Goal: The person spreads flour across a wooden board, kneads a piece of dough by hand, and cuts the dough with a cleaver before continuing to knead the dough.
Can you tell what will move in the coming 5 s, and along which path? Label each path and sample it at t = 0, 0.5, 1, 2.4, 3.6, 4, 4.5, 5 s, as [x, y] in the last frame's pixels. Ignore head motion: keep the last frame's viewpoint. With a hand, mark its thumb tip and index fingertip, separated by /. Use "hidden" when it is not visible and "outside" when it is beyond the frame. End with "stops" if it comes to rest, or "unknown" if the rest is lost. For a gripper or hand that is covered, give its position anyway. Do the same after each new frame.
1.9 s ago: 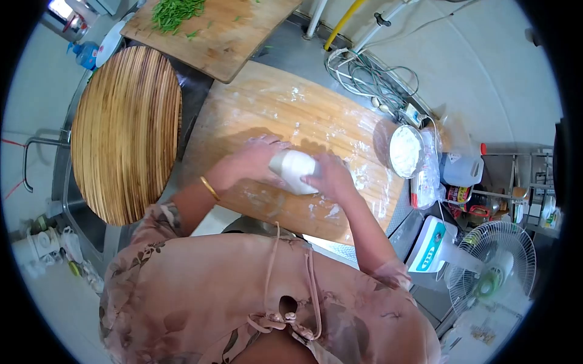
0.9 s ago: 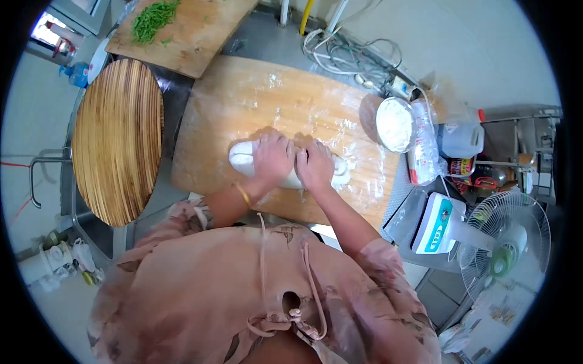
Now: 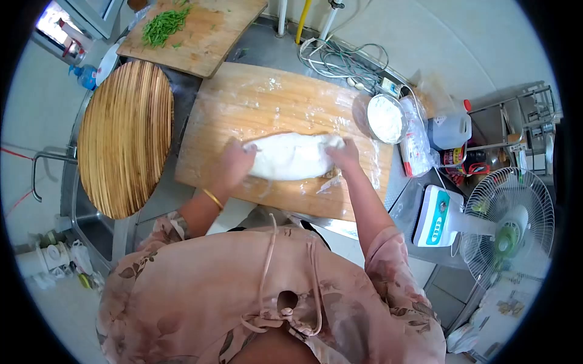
white dough: [291, 156] [293, 158] [300, 151] [312, 169] [313, 144] [313, 152] [315, 140] [312, 155]
left hand: [255, 147]/[243, 150] [316, 137]/[308, 124] [321, 122]/[314, 109] [315, 178]/[315, 162] [311, 115]/[307, 114] [311, 120]/[305, 123] [313, 118]/[308, 116] [320, 138]/[313, 138]
right hand: [325, 146]/[339, 137] [291, 195]/[289, 184] [300, 187]/[298, 187] [314, 177]/[318, 165] [318, 117]/[321, 119] [322, 126]/[325, 130] [317, 121]/[321, 119] [325, 139]/[329, 136]

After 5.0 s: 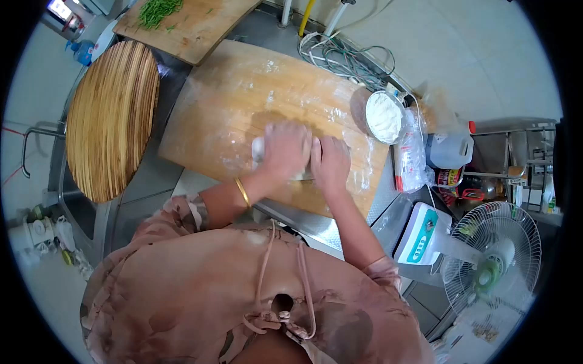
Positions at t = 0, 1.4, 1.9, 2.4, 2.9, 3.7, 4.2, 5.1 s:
white dough: [296, 159] [298, 148] [293, 174] [299, 133] [285, 147] stops
left hand: [307, 142]/[300, 141] [289, 123]/[284, 114] [275, 191]/[279, 161] [280, 148]/[293, 117] [282, 142]/[274, 113] [270, 137]/[274, 123] [289, 116]/[284, 113] [292, 115]/[285, 115]
right hand: [313, 145]/[317, 141] [294, 131]/[304, 121] [293, 198]/[301, 170] [310, 152]/[312, 120] [293, 137]/[308, 120] [300, 158]/[306, 143] [294, 118]/[301, 114] [292, 120]/[299, 122]

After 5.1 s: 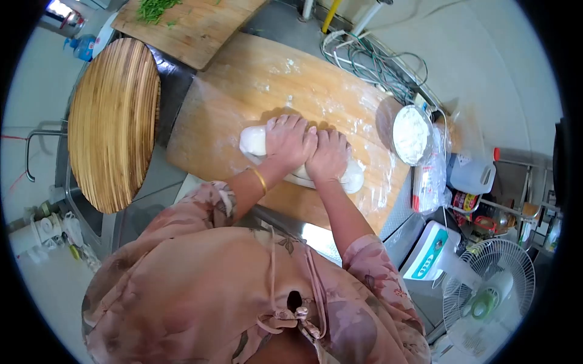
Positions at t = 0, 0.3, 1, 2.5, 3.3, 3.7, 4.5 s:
white dough: [302, 161] [300, 157] [274, 168] [290, 165] [277, 166] [284, 143] [294, 141]
left hand: [313, 131]/[304, 129] [313, 123]/[298, 106] [260, 142]/[257, 135] [297, 131]/[294, 122] [276, 170]/[277, 151] [280, 104]/[275, 101] [306, 118]/[298, 116]
right hand: [312, 136]/[319, 137] [330, 144]/[352, 133] [264, 198]/[259, 182] [306, 125]/[310, 131] [275, 171]/[283, 154] [289, 107]/[296, 111] [314, 113]/[317, 115]

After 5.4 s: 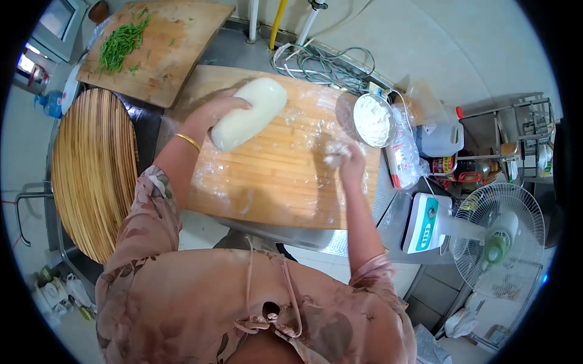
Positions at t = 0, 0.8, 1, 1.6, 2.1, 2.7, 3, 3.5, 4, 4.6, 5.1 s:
white dough: [248, 114] [262, 137] [266, 178] [269, 154] [277, 180] [274, 146] [279, 178] [277, 146] [270, 174] [263, 144] [261, 172]
left hand: [250, 109]/[253, 100] [262, 141]/[264, 115] [275, 202]/[287, 184] [270, 122]/[263, 122] [273, 169]/[265, 161] [274, 110]/[264, 104] [282, 166]/[277, 162] [281, 101]/[272, 99] [263, 176]/[258, 164] [249, 110]/[238, 108] [235, 174]/[234, 178]
right hand: [342, 152]/[344, 144] [293, 171]/[304, 149] [292, 164]/[296, 147] [275, 124]/[281, 119] [280, 171]/[288, 163] [280, 112]/[288, 109] [285, 169]/[292, 165] [286, 107]/[292, 107] [261, 174]/[268, 163] [291, 124]/[309, 110] [259, 185]/[254, 170]

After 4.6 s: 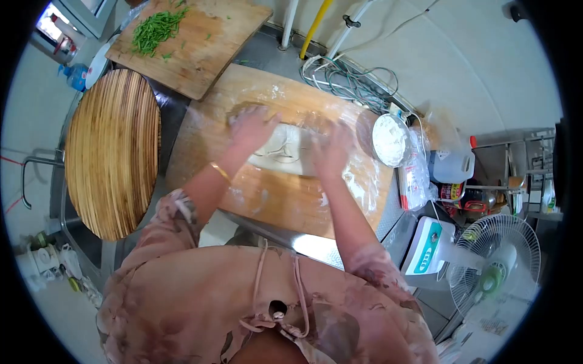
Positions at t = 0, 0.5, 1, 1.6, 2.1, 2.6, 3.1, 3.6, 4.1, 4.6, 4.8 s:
white dough: [284, 148] [279, 175] [284, 172] [307, 175] [320, 187] [321, 194] [317, 167] [316, 193] [315, 159] [310, 192] [314, 173]
left hand: [275, 115]/[264, 111] [253, 173]/[251, 177] [301, 155]/[299, 141] [309, 138]/[294, 141] [327, 171]/[323, 153] [337, 163]/[327, 157] [323, 144]/[318, 139] [316, 179]/[311, 172] [318, 126]/[314, 116] [317, 198]/[314, 186] [319, 164]/[317, 151]
right hand: [313, 134]/[332, 122] [275, 187]/[273, 172] [291, 216]/[298, 207] [343, 186]/[332, 185] [319, 166]/[330, 153] [343, 159]/[339, 160] [329, 142]/[330, 143] [328, 180]/[329, 177] [325, 131]/[328, 132] [319, 196]/[323, 184] [320, 165]/[323, 153]

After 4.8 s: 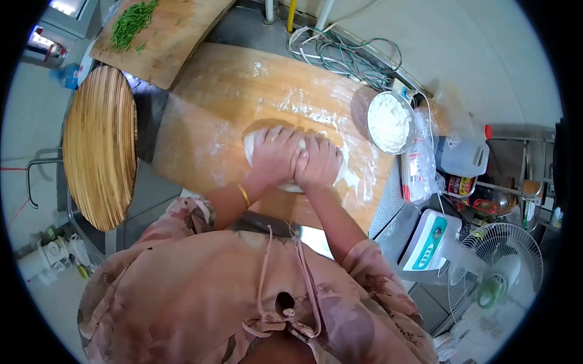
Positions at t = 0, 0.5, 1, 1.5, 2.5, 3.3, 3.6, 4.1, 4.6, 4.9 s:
white dough: [295, 161] [302, 150] [263, 170] [270, 166] [270, 158] [278, 135] [269, 169] [269, 125] [261, 164] [269, 132]
left hand: [301, 151]/[299, 136] [313, 121]/[298, 114] [272, 147]/[264, 125] [268, 115]/[264, 110] [267, 119]/[267, 117] [280, 96]/[272, 87] [259, 166]/[256, 154] [252, 88]/[250, 84] [275, 179]/[273, 161] [282, 123]/[278, 110]
right hand: [302, 152]/[308, 138] [345, 148]/[358, 146] [269, 147]/[284, 138] [287, 119]/[296, 117] [277, 121]/[280, 128] [292, 98]/[298, 93] [265, 174]/[273, 158] [262, 94]/[270, 98] [276, 179]/[285, 158] [290, 121]/[295, 113]

